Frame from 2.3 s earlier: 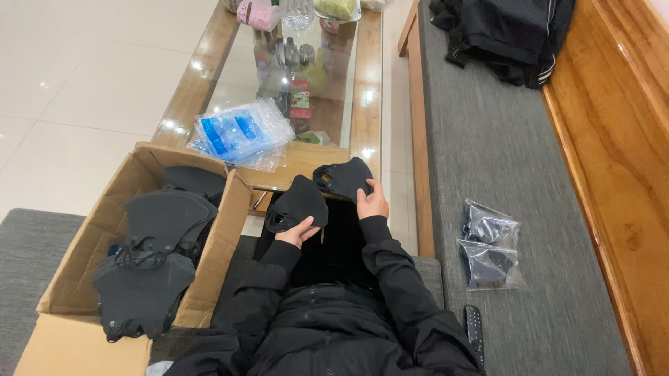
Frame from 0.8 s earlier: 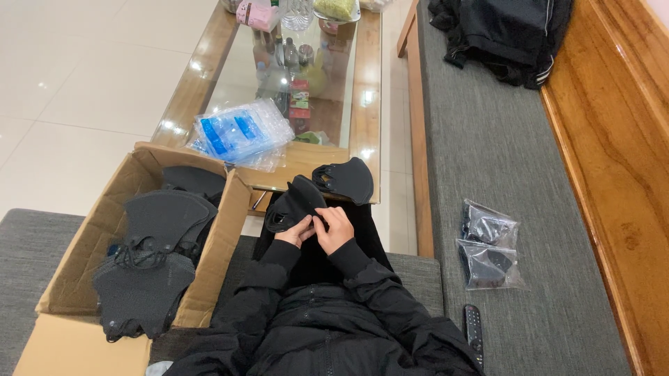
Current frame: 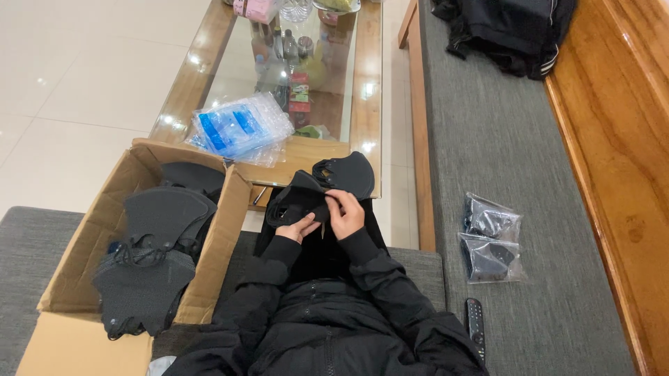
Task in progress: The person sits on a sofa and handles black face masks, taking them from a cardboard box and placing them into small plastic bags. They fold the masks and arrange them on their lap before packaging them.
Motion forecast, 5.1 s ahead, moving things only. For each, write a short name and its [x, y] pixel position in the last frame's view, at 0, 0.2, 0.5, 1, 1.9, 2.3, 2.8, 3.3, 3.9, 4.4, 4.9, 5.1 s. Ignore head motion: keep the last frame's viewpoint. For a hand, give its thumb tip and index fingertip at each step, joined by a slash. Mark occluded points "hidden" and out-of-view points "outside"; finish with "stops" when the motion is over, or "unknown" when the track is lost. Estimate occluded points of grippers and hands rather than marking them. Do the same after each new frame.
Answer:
stack of black face masks: [303, 190] [294, 205] [299, 203] stops
black face mask: [297, 202] [308, 194] [298, 197] [280, 217] [345, 171] stops
left hand: [315, 209]/[316, 215] [317, 211]/[317, 218] [318, 212]/[317, 217] [319, 212]/[313, 214] [313, 209]/[314, 215] [315, 210]/[315, 215] [314, 209]/[315, 217] [315, 208]/[317, 215] [312, 207]/[316, 215] [315, 209]/[315, 215] [316, 210]/[310, 211] [316, 211]/[303, 210]
right hand: [326, 197]/[326, 193] [334, 191]/[335, 186] [321, 195]/[318, 190] [302, 211]/[293, 209] [360, 182]/[372, 176] [353, 184]/[361, 175] [340, 187]/[344, 177] [319, 208]/[324, 182] [321, 205]/[325, 185] [320, 205]/[321, 197] [319, 204]/[316, 189] [321, 204]/[315, 186]

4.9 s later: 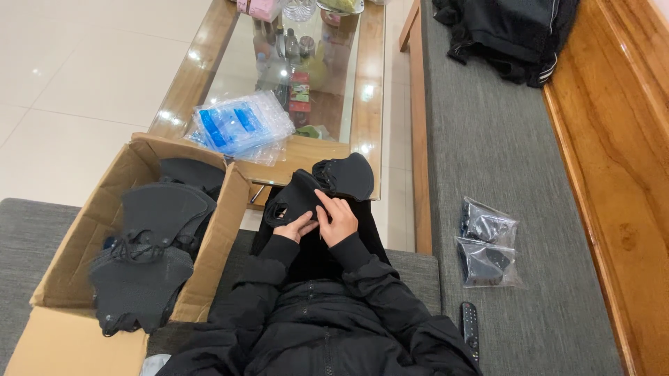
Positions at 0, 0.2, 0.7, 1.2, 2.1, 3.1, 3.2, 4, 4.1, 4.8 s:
black face mask: hidden hidden hidden [296, 200] [300, 192] [348, 173] stops
right hand: [318, 205]/[316, 190] [321, 205]/[316, 187] [320, 206]/[316, 187] [318, 207]/[318, 198] [324, 197]/[325, 192] [364, 184]/[372, 180] [364, 184]/[373, 179] [322, 205]/[326, 187] stops

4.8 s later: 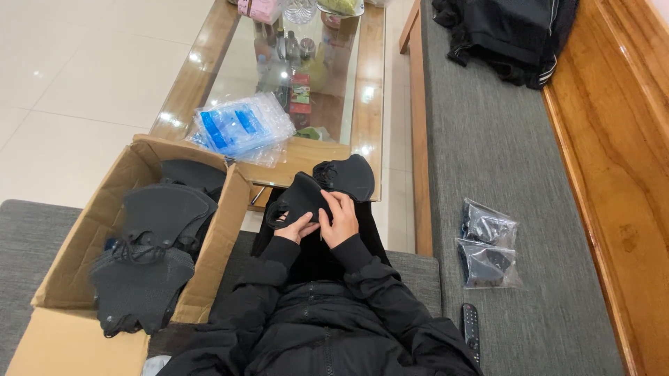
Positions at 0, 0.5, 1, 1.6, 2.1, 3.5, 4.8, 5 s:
black face mask: hidden [294, 203] [296, 201] [348, 175] stops
right hand: [322, 209]/[322, 189] [316, 213]/[316, 207] [325, 201]/[323, 196] [359, 188]/[366, 182] [360, 189]/[368, 179] [321, 210]/[324, 187] [320, 210]/[320, 206] [322, 207]/[324, 204]

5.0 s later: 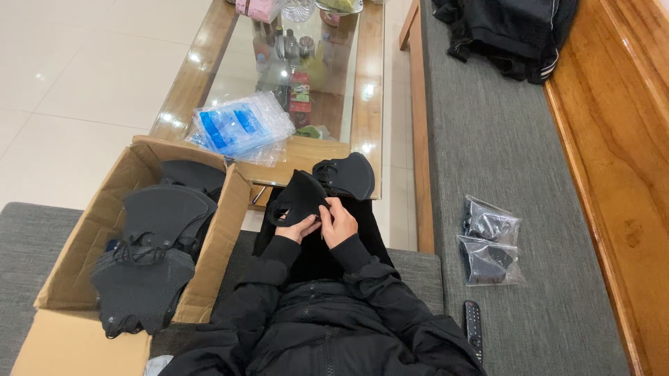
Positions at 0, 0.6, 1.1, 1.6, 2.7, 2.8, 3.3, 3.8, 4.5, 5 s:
black face mask: [302, 195] [340, 169] [346, 173] [347, 173] [348, 175] [348, 175] [348, 175] [348, 175] [348, 175] hidden
black face mask: hidden hidden hidden hidden hidden hidden [296, 199] [295, 201] [295, 201] [334, 165]
right hand: [321, 206]/[323, 203] [350, 185]/[352, 186] [356, 186]/[362, 184] [357, 187]/[364, 177] [320, 209]/[324, 187] [319, 209]/[323, 185] [315, 210]/[316, 203] [316, 210]/[316, 204] [321, 207]/[320, 202] [349, 184]/[350, 182]

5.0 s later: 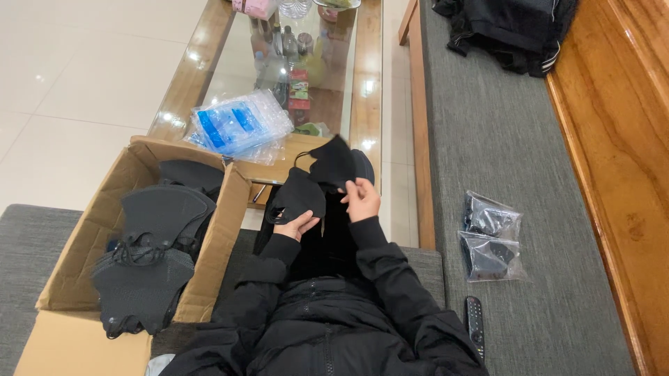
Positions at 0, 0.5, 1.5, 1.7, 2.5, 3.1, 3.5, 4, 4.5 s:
black face mask: [332, 163] [345, 169] [346, 171] [346, 171] [346, 171] [346, 171] [346, 171] [346, 171] hidden
black face mask: hidden hidden hidden hidden hidden [295, 200] [293, 203] [302, 197] [344, 164]
right hand: [348, 182]/[349, 181] [361, 183]/[369, 173] [351, 188]/[355, 176] [328, 203]/[328, 192] [320, 215]/[324, 201] [321, 214]/[322, 209] [319, 214]/[318, 211] [329, 205]/[329, 200] [355, 179]/[358, 176]

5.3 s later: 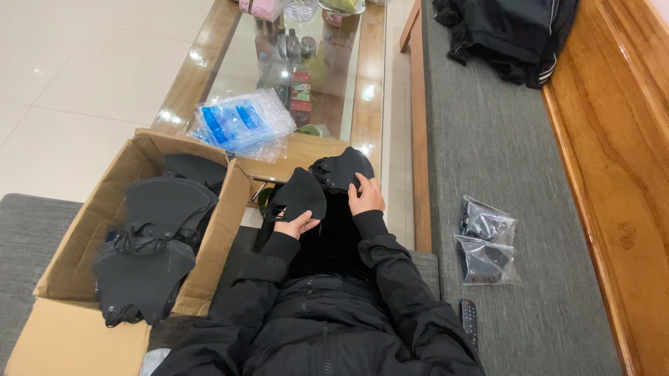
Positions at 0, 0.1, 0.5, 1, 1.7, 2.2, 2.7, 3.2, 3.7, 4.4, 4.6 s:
black face mask: hidden hidden hidden hidden hidden [291, 204] [299, 199] [346, 168] stops
right hand: [351, 185]/[355, 175] [351, 184]/[355, 175] [335, 193]/[339, 183] [323, 211]/[325, 189] [321, 213]/[325, 190] [313, 215]/[311, 209] [324, 199]/[323, 194] [359, 182]/[361, 180] [358, 183]/[361, 172] [324, 201]/[327, 186] [324, 207]/[326, 188]

